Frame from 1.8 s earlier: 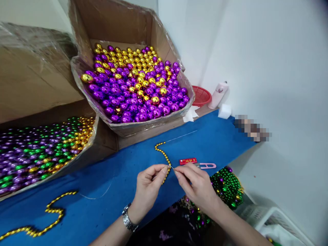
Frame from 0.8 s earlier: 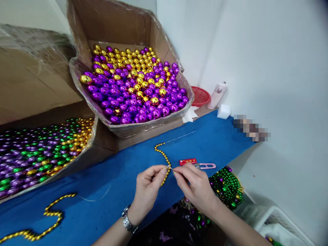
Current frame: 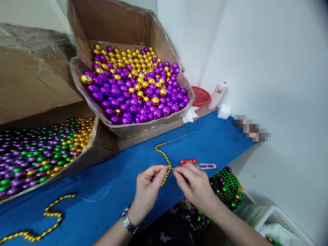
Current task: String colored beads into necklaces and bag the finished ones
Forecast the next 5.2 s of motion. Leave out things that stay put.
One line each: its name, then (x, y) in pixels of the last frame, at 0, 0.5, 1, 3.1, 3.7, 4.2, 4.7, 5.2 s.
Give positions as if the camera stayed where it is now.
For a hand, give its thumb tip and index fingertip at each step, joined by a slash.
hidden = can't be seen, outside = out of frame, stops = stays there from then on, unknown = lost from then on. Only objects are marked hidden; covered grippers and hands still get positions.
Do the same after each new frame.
short gold bead strand: (168, 160) (167, 160) (167, 160) (176, 145) stops
long threading needle: (182, 136) (182, 136) (182, 136) (121, 111) (107, 151) (101, 159) (105, 160) (109, 158)
small green bead: hidden hidden hidden hidden hidden (46, 154) (55, 153) (65, 150)
left hand: (167, 171)/(168, 170) (167, 171)/(168, 170) (168, 170)/(169, 169) (43, 158)/(52, 158) (60, 160)/(63, 162) (39, 153)/(51, 147) (50, 153)/(55, 151) (64, 151)/(68, 145)
right hand: (178, 174)/(172, 174) (177, 173)/(172, 174) (175, 175)/(169, 174) (114, 124)/(117, 121) (112, 160)/(110, 161) (108, 166)/(102, 166) (116, 166)/(110, 166) (121, 162)/(116, 162)

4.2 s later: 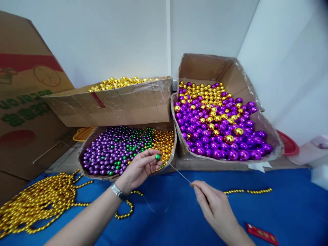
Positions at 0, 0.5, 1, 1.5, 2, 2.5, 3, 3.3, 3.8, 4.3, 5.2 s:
long threading needle: (181, 175) (182, 177) (185, 176) (204, 171) (212, 170) (201, 168) (199, 175) (196, 178) (191, 172) (189, 174) (179, 175)
small green bead: (158, 157) (165, 160) (174, 163) (215, 181) (223, 180) (213, 181) (206, 184) (204, 186) (205, 190) (202, 191) (196, 193)
large gold bead: hidden hidden hidden hidden hidden (192, 143) (192, 159) (188, 164) (198, 181) (195, 182) (187, 184)
left hand: (156, 156)/(159, 153) (164, 160)/(164, 158) (175, 164)/(174, 158) (215, 129)/(215, 127) (222, 124)/(220, 120) (193, 142)/(191, 136) (194, 160)/(192, 153) (191, 166)/(186, 155) (169, 164)/(171, 160) (150, 161)/(151, 161) (170, 162)/(171, 162)
right hand: (197, 190)/(191, 187) (200, 193)/(193, 189) (204, 191)/(196, 186) (222, 188)/(215, 188) (232, 188)/(224, 188) (220, 194)/(214, 188) (215, 194)/(208, 189) (212, 195)/(205, 190) (210, 200)/(206, 196) (208, 202)/(204, 197) (204, 203)/(198, 198)

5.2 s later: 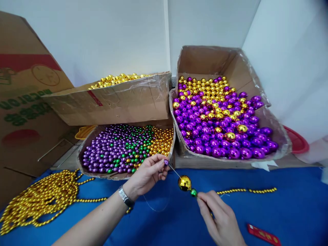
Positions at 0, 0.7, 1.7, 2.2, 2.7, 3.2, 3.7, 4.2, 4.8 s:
long threading needle: (177, 174) (177, 178) (176, 188) (169, 190) (158, 198) (163, 189) (165, 190) (167, 191) (172, 200)
large gold bead: (184, 183) (183, 185) (188, 214) stops
small purple bead: (166, 163) (168, 167) (181, 222) stops
extra-large green bead: hidden hidden hidden hidden outside (137, 179) (137, 182) (138, 183) (154, 192)
left hand: (166, 161)/(167, 162) (169, 168)/(167, 167) unknown
right hand: (201, 203)/(195, 199) (201, 205)/(194, 201) (189, 204)/(182, 203) (183, 206)/(177, 207) (177, 215)/(166, 210) (183, 215)/(174, 206) (186, 212)/(177, 203) (191, 211)/(180, 201) (184, 211)/(177, 205)

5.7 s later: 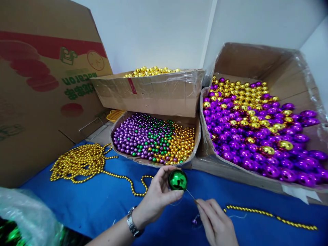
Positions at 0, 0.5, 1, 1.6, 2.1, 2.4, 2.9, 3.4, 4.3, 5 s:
long threading needle: (190, 193) (190, 194) (190, 194) (190, 196) (188, 198) (188, 182) (191, 180) (188, 177) (192, 177) (205, 168)
extra-large green bead: (177, 181) (178, 181) (180, 182) (179, 184) (180, 185) (194, 194) (197, 193) (196, 191) (199, 191) (212, 183)
left hand: (183, 193)/(176, 170) (183, 193)/(176, 171) (184, 194)/(179, 169) (182, 192)/(180, 170) (185, 196)/(183, 172) (170, 170)/(174, 160) (157, 156)/(161, 156) (166, 160)/(169, 161) (178, 149)/(182, 149) (183, 148)/(185, 143)
right hand: (201, 212)/(195, 204) (202, 212)/(195, 204) (201, 212)/(194, 204) (201, 212)/(194, 206) (201, 208)/(192, 204) (205, 208)/(201, 212) (209, 209)/(204, 212) (208, 207)/(202, 208) (211, 207)/(203, 207) (225, 201)/(221, 204)

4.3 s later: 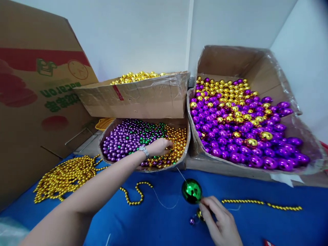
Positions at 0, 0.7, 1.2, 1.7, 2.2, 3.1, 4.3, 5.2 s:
long threading needle: (184, 178) (195, 168) (181, 179) (180, 182) (184, 185) hidden (292, 196) (219, 185)
extra-large green bead: (192, 191) (203, 181) (190, 190) (189, 193) (181, 200) (194, 185) (207, 195) (207, 195)
small gold bead: hidden (174, 151) (169, 163) (170, 170) (180, 195) hidden (219, 209) (219, 209)
left hand: (170, 152)/(174, 151) (172, 151)/(174, 146) (167, 162)/(170, 158) (170, 172)/(171, 165) (176, 187)/(178, 186) (197, 193)/(202, 176) unknown
right hand: (203, 206)/(197, 207) (215, 198)/(212, 202) (205, 209)/(199, 207) (205, 211)/(197, 205) (193, 202)/(187, 190) outside (292, 222)/(269, 209) (239, 218)/(228, 207)

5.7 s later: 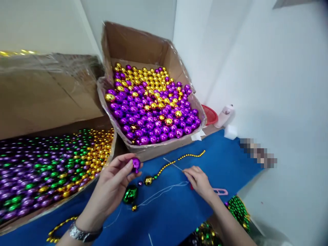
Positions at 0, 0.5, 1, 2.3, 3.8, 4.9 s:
long threading needle: (174, 165) (147, 127) (126, 179) (124, 190) (118, 192) (139, 172)
large purple bead: (135, 164) (116, 173) (106, 180) (118, 200) (129, 201) (150, 185)
large purple bead: (173, 171) (157, 155) hidden hidden hidden hidden
small green bead: hidden hidden hidden hidden (92, 181) (144, 178)
left hand: (133, 163)/(135, 156) (112, 172)/(116, 163) (101, 179)/(106, 169) (116, 205)/(115, 182) (89, 181)/(92, 176) (174, 127)/(173, 122)
right hand: (187, 174)/(183, 173) (161, 147)/(155, 144) (148, 197)/(139, 197) (147, 208)/(139, 206) (141, 210)/(132, 210) (156, 195)/(150, 196)

